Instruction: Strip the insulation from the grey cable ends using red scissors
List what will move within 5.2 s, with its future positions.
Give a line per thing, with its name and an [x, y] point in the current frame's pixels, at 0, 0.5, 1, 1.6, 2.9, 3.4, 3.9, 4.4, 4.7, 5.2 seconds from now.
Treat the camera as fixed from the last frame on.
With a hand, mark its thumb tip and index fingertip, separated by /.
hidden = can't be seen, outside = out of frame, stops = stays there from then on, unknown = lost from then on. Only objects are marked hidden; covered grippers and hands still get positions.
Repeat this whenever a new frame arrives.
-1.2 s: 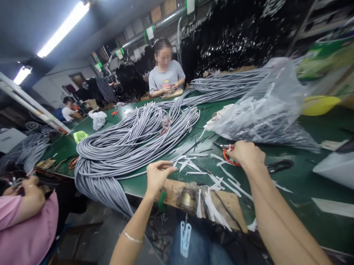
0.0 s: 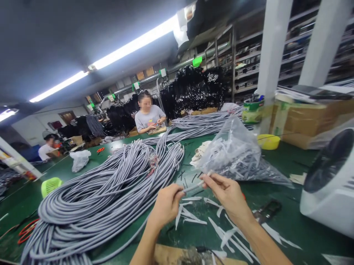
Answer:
grey cable: [183, 192] [188, 195] [183, 188] [177, 189] [179, 191] [177, 193] [176, 189] [176, 190] stops
thin black tube piece: hidden [225, 200] [210, 186] [204, 199] [206, 201] [203, 209] [206, 201] stops
left hand: [181, 192]/[187, 194] [192, 196]/[199, 199] [185, 192]/[190, 187] [182, 192]/[186, 187] [185, 195]/[189, 189] [184, 196]/[188, 191] [180, 190]/[184, 187] [182, 191]/[186, 189] stops
right hand: [201, 176]/[199, 180] [194, 186]/[197, 191] [194, 181]/[195, 180] [187, 189]/[191, 203] [189, 190]/[191, 205] [189, 192]/[188, 198] [192, 186]/[195, 195] [189, 188]/[194, 200] [187, 189]/[194, 204] [182, 210]/[180, 219]

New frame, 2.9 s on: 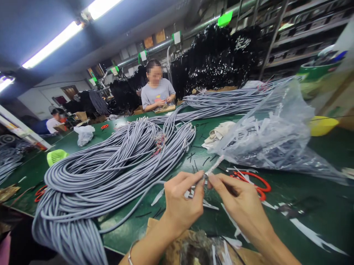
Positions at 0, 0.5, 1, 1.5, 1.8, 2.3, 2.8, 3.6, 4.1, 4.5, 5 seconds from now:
grey cable: [201, 179] [200, 179] [196, 172] [197, 174] [199, 176] [194, 174] [198, 173] [194, 172] [198, 172] stops
thin black tube piece: [232, 191] [228, 201] [231, 190] [229, 191] [229, 190] [228, 189] [228, 188] [225, 189] [225, 186] [227, 188] [229, 189]
left hand: [201, 180]/[207, 174] [198, 181]/[203, 175] [193, 173]/[198, 170] [197, 175]/[200, 172] [198, 176]/[202, 174] [194, 174]/[199, 174] [195, 172]/[202, 174] [194, 168]/[196, 184] [198, 172]/[203, 183] [196, 172]/[205, 176] [195, 170]/[203, 183]
right hand: [208, 176]/[208, 192] [209, 178]/[206, 185] [213, 171]/[213, 181] [209, 174]/[211, 186] [205, 174]/[209, 190] [198, 199]/[193, 206] [210, 173]/[210, 187] [208, 172]/[206, 184] [207, 171]/[206, 186] [200, 195]/[196, 202] [213, 172]/[212, 183]

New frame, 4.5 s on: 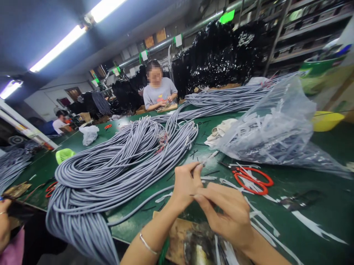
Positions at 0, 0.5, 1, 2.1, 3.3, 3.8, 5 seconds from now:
grey cable: [198, 168] [200, 168] [202, 169] [205, 171] [196, 167] [209, 176] [206, 178]
thin black tube piece: [228, 180] [230, 181] [231, 179] hidden hidden hidden [252, 178]
left hand: [199, 167]/[208, 171] [197, 165]/[205, 177] [200, 167]/[207, 176] [199, 168]/[207, 172] [193, 160]/[197, 175] [212, 173]/[210, 185] [207, 176]/[210, 188]
right hand: [202, 186]/[198, 193] [214, 166]/[214, 177] [210, 166]/[210, 179] [212, 168]/[214, 183] [199, 171]/[198, 168] [212, 172]/[205, 171] [208, 178]/[213, 165]

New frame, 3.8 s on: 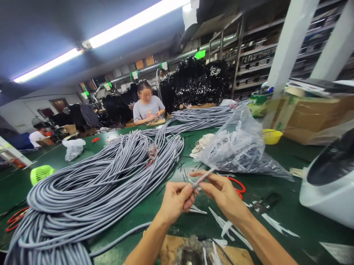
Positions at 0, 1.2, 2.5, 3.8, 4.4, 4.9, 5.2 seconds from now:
grey cable: [194, 186] [193, 188] [192, 180] [188, 183] [192, 181] [181, 181] [182, 183]
thin black tube piece: hidden [227, 185] [223, 181] [222, 183] [235, 189] [224, 191] [218, 192]
left hand: [196, 183]/[196, 195] [192, 186]/[196, 198] [190, 185]/[197, 172] [185, 184]/[191, 174] [185, 183]/[192, 177] [180, 179]/[186, 176] [182, 180]/[192, 193]
right hand: [197, 182]/[191, 181] [194, 188]/[197, 176] [197, 177]/[204, 172] [194, 180]/[195, 169] [195, 178]/[201, 167] unknown

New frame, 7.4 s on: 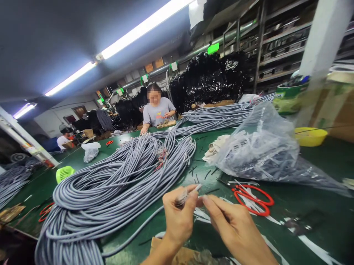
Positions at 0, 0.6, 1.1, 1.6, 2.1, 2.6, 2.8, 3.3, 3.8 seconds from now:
grey cable: [190, 195] [190, 194] [197, 196] [196, 195] [195, 194] [196, 195] [198, 196] [200, 204] [198, 195]
thin black tube piece: hidden hidden hidden hidden hidden hidden hidden [227, 203] [222, 193]
left hand: [196, 190]/[202, 189] [192, 187]/[200, 198] [197, 194]/[204, 198] [196, 196]/[204, 197] [194, 192]/[200, 197] [196, 192]/[201, 201] [201, 198]/[206, 203] [200, 204]/[207, 210] [195, 193]/[200, 200]
right hand: [202, 198]/[211, 224] [213, 190]/[204, 187] [211, 189]/[207, 191] [212, 189]/[209, 195] [213, 188]/[212, 195] [213, 189]/[211, 196] [211, 189]/[213, 203] [204, 200]/[217, 218] [206, 190]/[205, 201]

